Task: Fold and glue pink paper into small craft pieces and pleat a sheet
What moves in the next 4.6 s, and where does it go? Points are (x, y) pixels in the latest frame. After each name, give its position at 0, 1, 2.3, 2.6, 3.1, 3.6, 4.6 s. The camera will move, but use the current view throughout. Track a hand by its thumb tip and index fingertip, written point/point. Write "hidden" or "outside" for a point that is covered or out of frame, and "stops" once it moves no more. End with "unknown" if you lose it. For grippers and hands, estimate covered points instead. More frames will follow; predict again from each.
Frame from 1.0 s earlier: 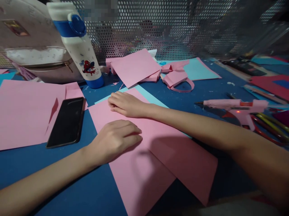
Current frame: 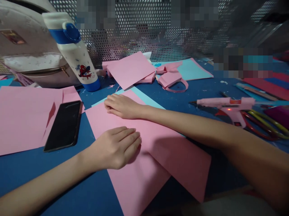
folded pink paper sheet: (160, 144) (161, 144) (153, 136) (153, 138) (152, 136) (150, 141) (151, 138)
left hand: (139, 144)/(142, 140) (142, 141)/(144, 138) (117, 128)/(129, 122) (121, 130)/(131, 124) (121, 131)/(131, 124) (117, 130)/(131, 125) (108, 128)/(130, 126)
right hand: (107, 110)/(110, 111) (107, 111)/(110, 111) (163, 155)/(146, 130) (149, 129)/(140, 113) (134, 108)/(129, 99) (134, 111)/(131, 99) (210, 165)/(194, 145)

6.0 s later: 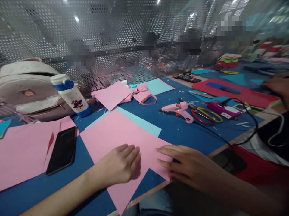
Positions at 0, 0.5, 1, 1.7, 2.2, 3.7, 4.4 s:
folded pink paper sheet: (135, 143) (136, 142) (136, 139) (141, 129) (129, 126) (111, 140) (120, 137)
left hand: (139, 162)/(141, 155) (145, 163)/(145, 158) (139, 154)/(144, 153) (119, 138)/(125, 141) (97, 143)/(107, 143) (76, 138)/(84, 141) (107, 154)/(116, 147)
right hand: (167, 170)/(157, 164) (167, 179)/(156, 162) (165, 158)/(161, 161) (152, 107)/(153, 114) (156, 76)/(154, 82) (141, 108)/(134, 95) (123, 145)/(112, 145)

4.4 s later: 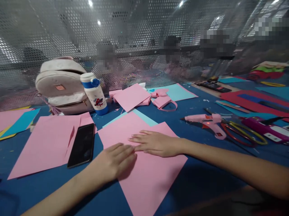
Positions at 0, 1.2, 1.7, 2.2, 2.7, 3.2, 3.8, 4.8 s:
folded pink paper sheet: (140, 144) (140, 145) (140, 140) (142, 139) (143, 143) (140, 146) (141, 148) (142, 126)
left hand: (128, 160)/(137, 154) (137, 163)/(148, 157) (164, 155)/(173, 149) unknown
right hand: (143, 152)/(131, 150) (146, 148)/(130, 147) (146, 132)/(134, 122) (145, 124)/(135, 121) (148, 124)/(136, 121) (146, 125)/(135, 121) (149, 143)/(149, 130) (170, 113)/(168, 114)

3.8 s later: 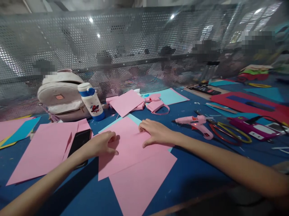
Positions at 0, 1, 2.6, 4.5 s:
folded pink paper sheet: (133, 150) (130, 128) (134, 140) (132, 148)
left hand: (118, 151)/(113, 143) (102, 135)/(101, 133) (107, 136)/(106, 129) (120, 139)/(125, 131)
right hand: (141, 145)/(142, 133) (153, 115)/(152, 116) (154, 125)/(153, 124) unknown

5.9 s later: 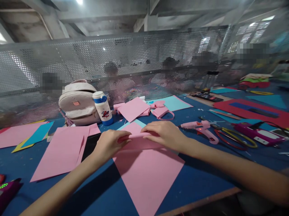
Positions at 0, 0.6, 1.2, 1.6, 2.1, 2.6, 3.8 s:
folded pink paper sheet: (138, 143) (140, 142) (140, 148) (144, 146) (148, 147) (153, 148) (127, 139)
left hand: (128, 139)/(130, 138) (132, 139)/(135, 137) (130, 139)/(137, 142) (126, 143)/(131, 146) (117, 141)/(116, 148) (120, 131)/(118, 135) (92, 125)/(89, 129)
right hand: (144, 135)/(143, 134) (144, 135)/(142, 136) (146, 134)/(143, 137) (150, 133)/(148, 137) (156, 132)/(155, 135) (147, 132)/(151, 138) (165, 127)/(164, 131)

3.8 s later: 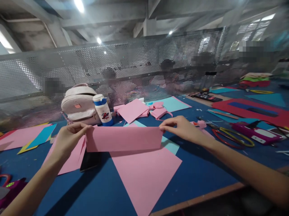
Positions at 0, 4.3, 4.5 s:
folded pink paper sheet: (124, 139) (138, 148) (139, 151)
left hand: (92, 126)/(89, 130) (156, 164)/(162, 158) (145, 171)/(155, 159)
right hand: (160, 127)/(161, 131) (151, 137)/(144, 135) (151, 138)/(143, 137)

